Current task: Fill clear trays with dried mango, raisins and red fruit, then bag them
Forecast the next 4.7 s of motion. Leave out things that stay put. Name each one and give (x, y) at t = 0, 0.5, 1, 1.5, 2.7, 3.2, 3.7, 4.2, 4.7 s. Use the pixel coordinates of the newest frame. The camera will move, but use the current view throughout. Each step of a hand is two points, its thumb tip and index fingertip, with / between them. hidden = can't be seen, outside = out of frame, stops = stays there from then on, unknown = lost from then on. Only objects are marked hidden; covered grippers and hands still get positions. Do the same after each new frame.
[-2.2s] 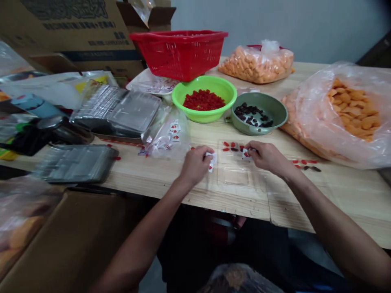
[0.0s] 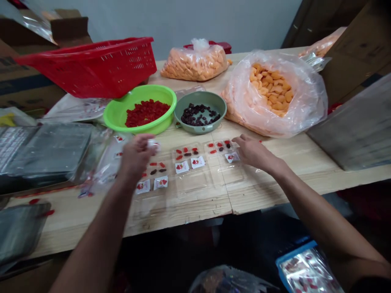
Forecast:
small white sachet with red print: (153, 146) (214, 158) hidden hidden (217, 162) stops
small white sachet with red print: hidden hidden hidden hidden hidden (218, 146) (267, 156) hidden hidden
clear plastic bag of sachets: (110, 161) (110, 161) (110, 161) (110, 161) (103, 167) (111, 163) stops
left hand: (158, 148)/(155, 138) (211, 157)/(214, 156) (217, 170)/(223, 168) (220, 164)/(217, 160) (108, 181)/(115, 177) (125, 135)/(119, 137) unknown
right hand: (240, 153)/(232, 144) (229, 173)/(227, 158) (229, 173)/(227, 158) (228, 172)/(224, 158) (116, 158)/(115, 155) (225, 150)/(219, 149) (275, 153)/(266, 148) (268, 171)/(261, 156) (268, 173)/(262, 156)

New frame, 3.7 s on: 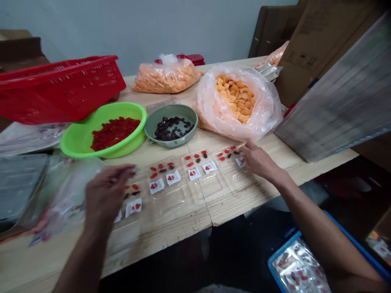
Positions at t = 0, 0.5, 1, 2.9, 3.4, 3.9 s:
right hand: (248, 158)/(239, 154) (243, 176)/(236, 162) (244, 178)/(236, 162) unknown

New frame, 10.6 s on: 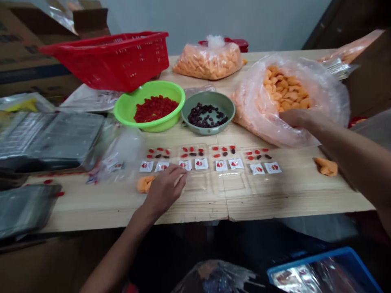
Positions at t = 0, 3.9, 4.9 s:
portion of dried mango slices: hidden (176, 169) (186, 168)
portion of dried mango slices: hidden (252, 116) (228, 151)
left hand: (186, 175)/(190, 174) (240, 144)/(227, 127) (182, 175)/(187, 171)
right hand: (275, 121)/(282, 126) (244, 123)/(246, 122) (229, 147)/(234, 148)

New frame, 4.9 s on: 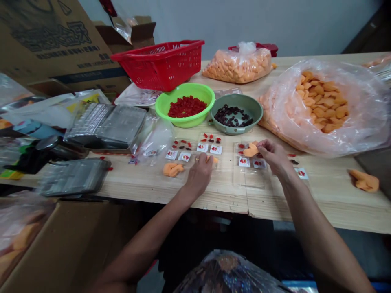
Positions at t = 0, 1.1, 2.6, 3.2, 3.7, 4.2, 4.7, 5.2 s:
portion of dried mango slices: (251, 151) (243, 159) (253, 172) (246, 172) (248, 168) stops
portion of dried mango slices: hidden hidden hidden hidden hidden (324, 103) (263, 143) (280, 186)
left hand: (207, 166)/(211, 164) (210, 169)/(211, 168) (247, 173)/(246, 171) (235, 171)/(245, 169) (243, 183)/(249, 171) (260, 149)/(261, 147) (281, 148)/(282, 141) (289, 183)/(300, 184)
right hand: (255, 146)/(258, 148) (248, 155)/(250, 157) (265, 179)/(262, 178) (268, 189)/(249, 176) (334, 115)/(318, 106) (334, 100)/(328, 97) (311, 120)/(301, 111) unknown

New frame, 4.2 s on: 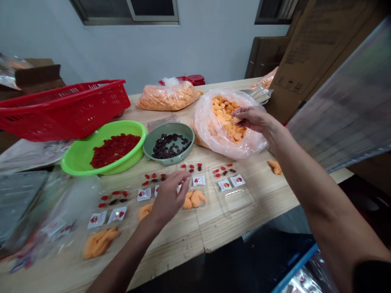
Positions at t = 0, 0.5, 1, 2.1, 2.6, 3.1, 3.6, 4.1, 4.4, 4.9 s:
portion of dried mango slices: (236, 120) (207, 164) (236, 198) (240, 186) (235, 193) (237, 194) stops
left hand: (192, 180)/(195, 176) (212, 172)/(211, 164) (233, 199)/(240, 197) (237, 201)/(238, 195) (228, 197)/(232, 197) (227, 212)/(235, 207) (226, 206)/(237, 200) (225, 212)/(238, 201) (229, 219)/(238, 204) (190, 181)/(182, 165)
right hand: (235, 121)/(231, 119) (231, 136)/(223, 130) unknown

